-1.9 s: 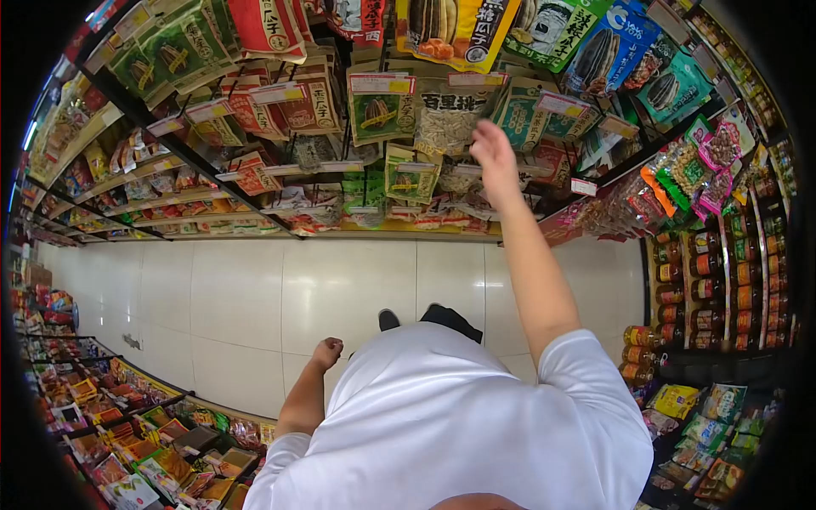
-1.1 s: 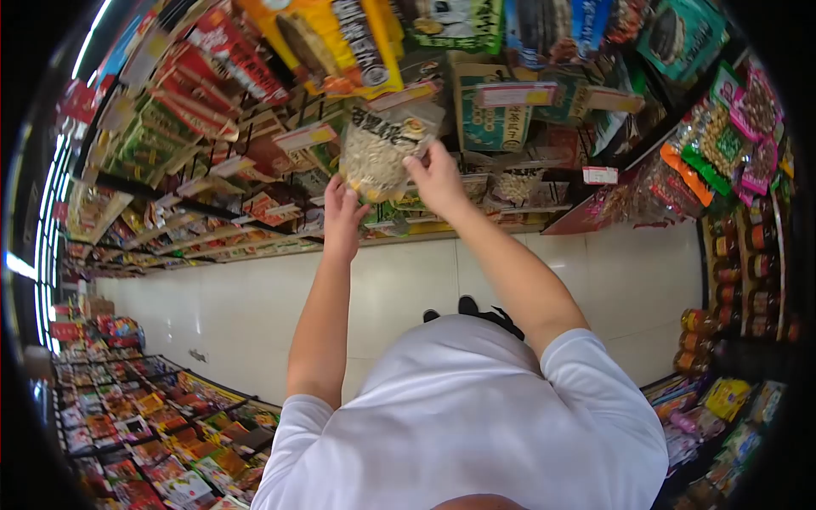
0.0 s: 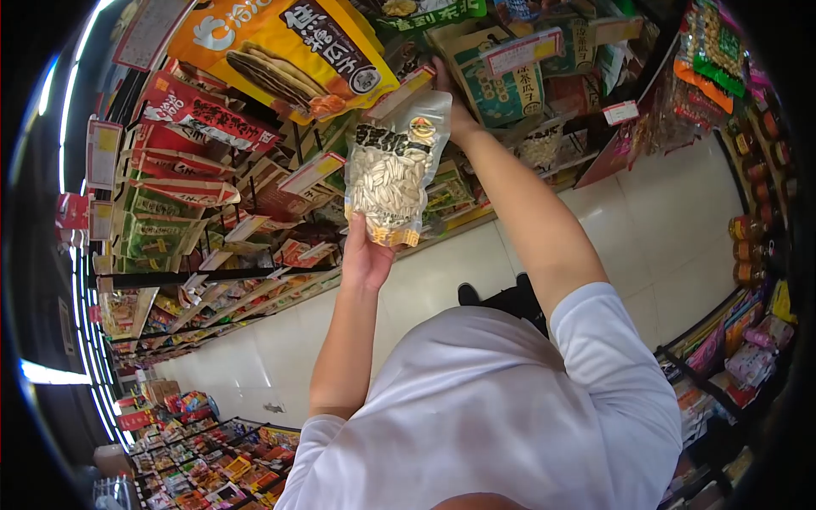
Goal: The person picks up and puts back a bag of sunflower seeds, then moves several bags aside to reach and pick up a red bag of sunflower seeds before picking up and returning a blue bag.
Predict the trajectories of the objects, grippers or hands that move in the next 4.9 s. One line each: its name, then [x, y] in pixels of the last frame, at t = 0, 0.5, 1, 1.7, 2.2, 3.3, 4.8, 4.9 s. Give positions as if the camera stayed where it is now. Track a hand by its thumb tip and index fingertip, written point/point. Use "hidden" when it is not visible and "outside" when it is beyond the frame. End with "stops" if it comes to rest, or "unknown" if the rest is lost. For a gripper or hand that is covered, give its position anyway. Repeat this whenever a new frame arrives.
clear bag of white sunflower seeds: [393, 172] [381, 170] [389, 157] [400, 154] [411, 140] stops
green sunflower seed bag: [319, 198] [319, 198] [319, 198] [319, 198] [319, 198] [319, 198] [339, 186] [336, 190]
left hand: [352, 211]/[372, 195] [342, 209]/[367, 194] [357, 200]/[372, 184] [376, 194]/[382, 180] [395, 182]/[399, 172] [369, 283]/[359, 273] [332, 197]/[322, 176] [329, 203]/[322, 178]
right hand: [424, 100]/[434, 58] [416, 127]/[444, 100] [420, 142]/[438, 113] [419, 105]/[433, 73] [475, 149]/[473, 126] [424, 177]/[413, 139] [373, 171]/[389, 134] [365, 179]/[377, 141]

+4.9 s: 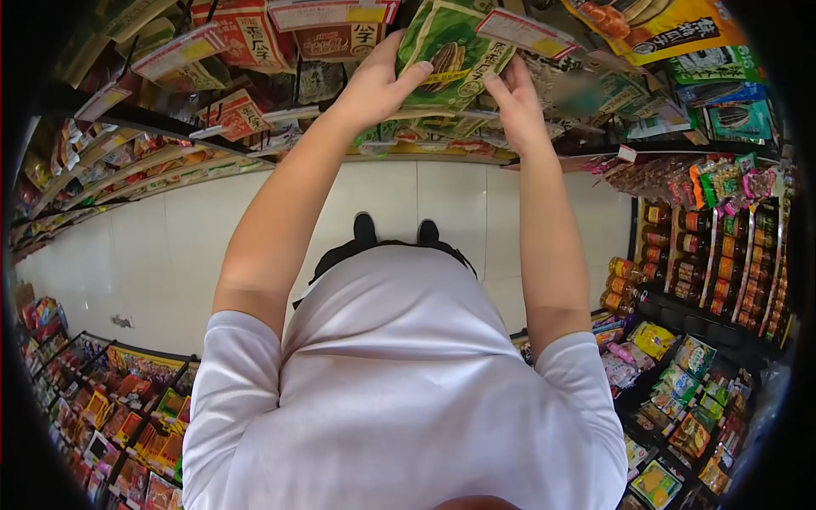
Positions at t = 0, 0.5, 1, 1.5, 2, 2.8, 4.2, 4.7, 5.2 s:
brown sunflower seed bag: [342, 34] [342, 34] [342, 34] [342, 34] [342, 34] [342, 34] [342, 34] [328, 11] [329, 19]
left hand: [430, 65]/[412, 32] [443, 42]/[428, 30] [431, 5]/outside [432, 3]/[431, 5] outside outside [369, 101]/[344, 65] [378, 32]/outside [321, 31]/outside
right hand: [484, 71]/[500, 46] [475, 72]/[504, 51] [456, 97]/[499, 45] [466, 104]/[502, 47] [478, 189]/[479, 146] [478, 224]/[474, 208] [469, 234]/[460, 217] [434, 242]/[430, 223] [322, 29]/outside

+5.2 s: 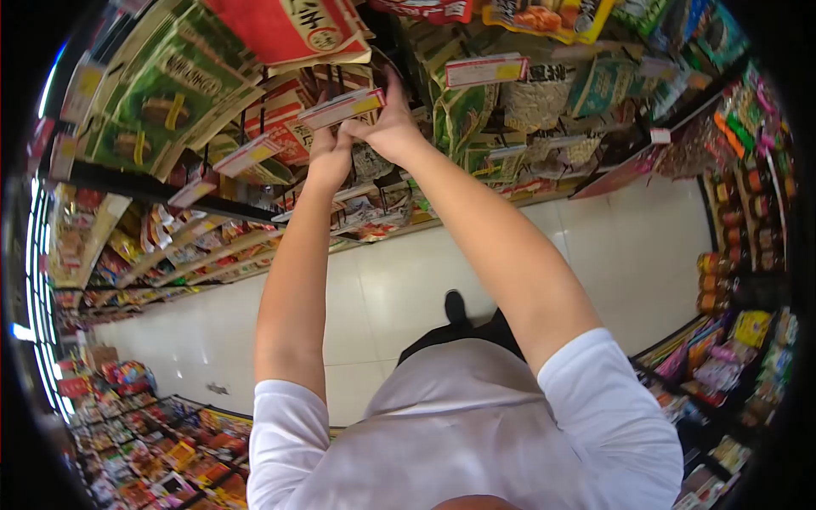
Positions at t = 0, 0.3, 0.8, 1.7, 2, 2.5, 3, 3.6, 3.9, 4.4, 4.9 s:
brown sunflower seed bag: [354, 108] [351, 112] [366, 119] [351, 134] [362, 134] [373, 128] stops
red and cream sunflower seed bag: [283, 125] [283, 125] [283, 125] [283, 125] [283, 125] [289, 137] [284, 153] [293, 165] [293, 165] [298, 157] [296, 155]
left hand: [350, 121]/[326, 96] [328, 107]/[325, 102] [342, 112]/[338, 104] [346, 157]/[347, 147] [330, 226]/[327, 205] [378, 309]/[384, 298] [265, 178]/[253, 168] [275, 173]/[278, 166] [270, 174]/[275, 167] [268, 161]/[273, 152] [263, 160]/[266, 150]
right hand: [349, 120]/[391, 66] [365, 93]/[401, 62] [377, 77]/[390, 65] [377, 87]/[389, 75] [385, 128]/[412, 90] [288, 156]/[318, 106] [300, 148]/[317, 126] [311, 128]/[310, 117] [309, 116]/[318, 95] [301, 95]/[308, 79] [292, 101]/[317, 69]

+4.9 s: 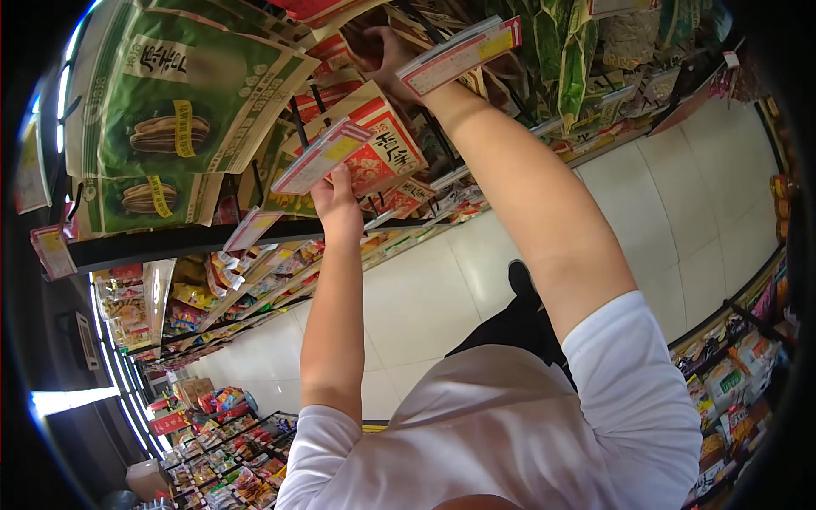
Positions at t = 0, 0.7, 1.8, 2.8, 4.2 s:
red and cream sunflower seed bag: [372, 147] [377, 153] [374, 146] [372, 156] [358, 158]
yellow-green seed bag: [281, 178] [281, 178] [281, 178] [281, 178] [303, 195]
left hand: [332, 162]/[332, 150] [335, 165]/[337, 152] [333, 168]/[338, 151] [360, 162]/[337, 146] [302, 213]/[276, 210]
right hand: [347, 83]/[363, 41] [345, 33]/[340, 48] [346, 24]/[345, 17] [422, 151]/[419, 115] [284, 111]/[281, 113]

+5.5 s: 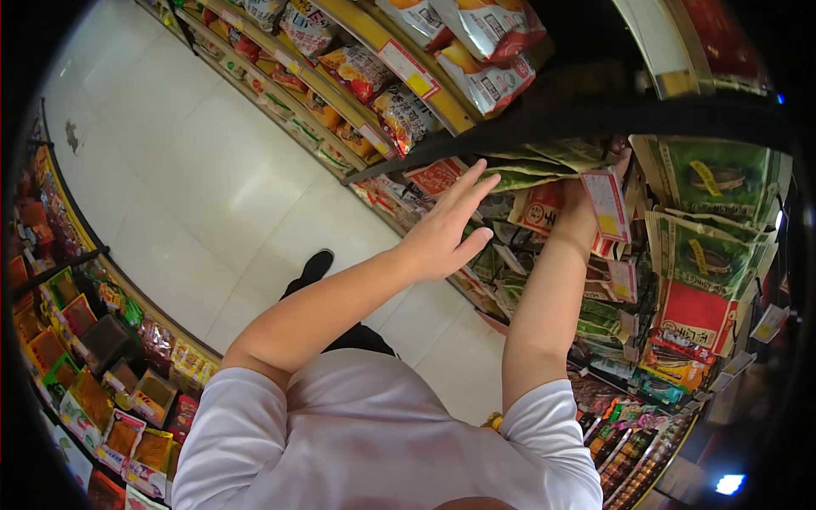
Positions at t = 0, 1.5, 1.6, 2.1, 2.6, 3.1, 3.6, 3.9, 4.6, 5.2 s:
yellow-green seed bag: [535, 176] [537, 195] [529, 201] [516, 193] [505, 152] [537, 177] stops
left hand: [484, 233]/[494, 176] [506, 196]/[499, 152] [505, 192]/[498, 150] [507, 193]/[499, 147] [393, 263]/[395, 226] [269, 317]/[265, 311] [298, 269]/[297, 259] [303, 255]/[303, 251] [344, 271]/[345, 267] [473, 302]/[474, 273]
right hand: [627, 147]/[615, 123] [601, 213]/[614, 191] [568, 227]/[584, 210] [554, 226]/[571, 208] [552, 183]/[562, 175] [548, 259]/[588, 237] [384, 366]/[386, 365] [372, 379]/[374, 375] [419, 354]/[419, 347] [450, 356]/[447, 348]

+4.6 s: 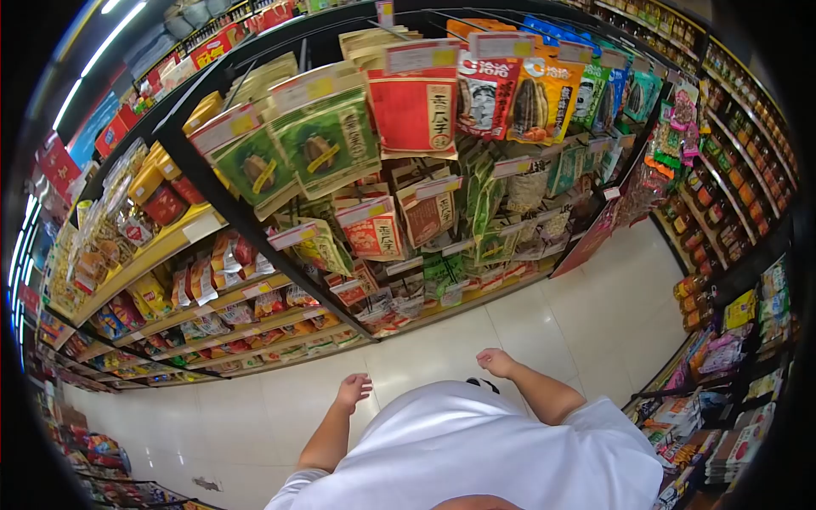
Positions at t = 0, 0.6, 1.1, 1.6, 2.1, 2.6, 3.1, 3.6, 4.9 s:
green sunflower seed bag with tan edges: [255, 168] [255, 168] [255, 168] [257, 163] [255, 166] [257, 153] [257, 154] [246, 151] [246, 151]
large green sunflower seed bag: [326, 144] [326, 144] [326, 144] [326, 144] [326, 144] [326, 144] [326, 144] [326, 144] [313, 131]
left hand: [363, 376]/[367, 374] [347, 321]/[345, 310] [321, 168]/[291, 148] [309, 216]/[295, 182] [262, 214]/[233, 178] [277, 209]/[252, 175] [291, 202]/[264, 174] [308, 166]/[286, 134] [327, 142]/[303, 119]
right hand: [477, 363]/[475, 359] [478, 342]/[472, 340] [390, 223]/[377, 199] [273, 190]/[278, 137] [267, 164]/[298, 114] [271, 178]/[262, 142] [276, 146]/[287, 143] [354, 147]/[357, 104] [336, 142]/[342, 107]

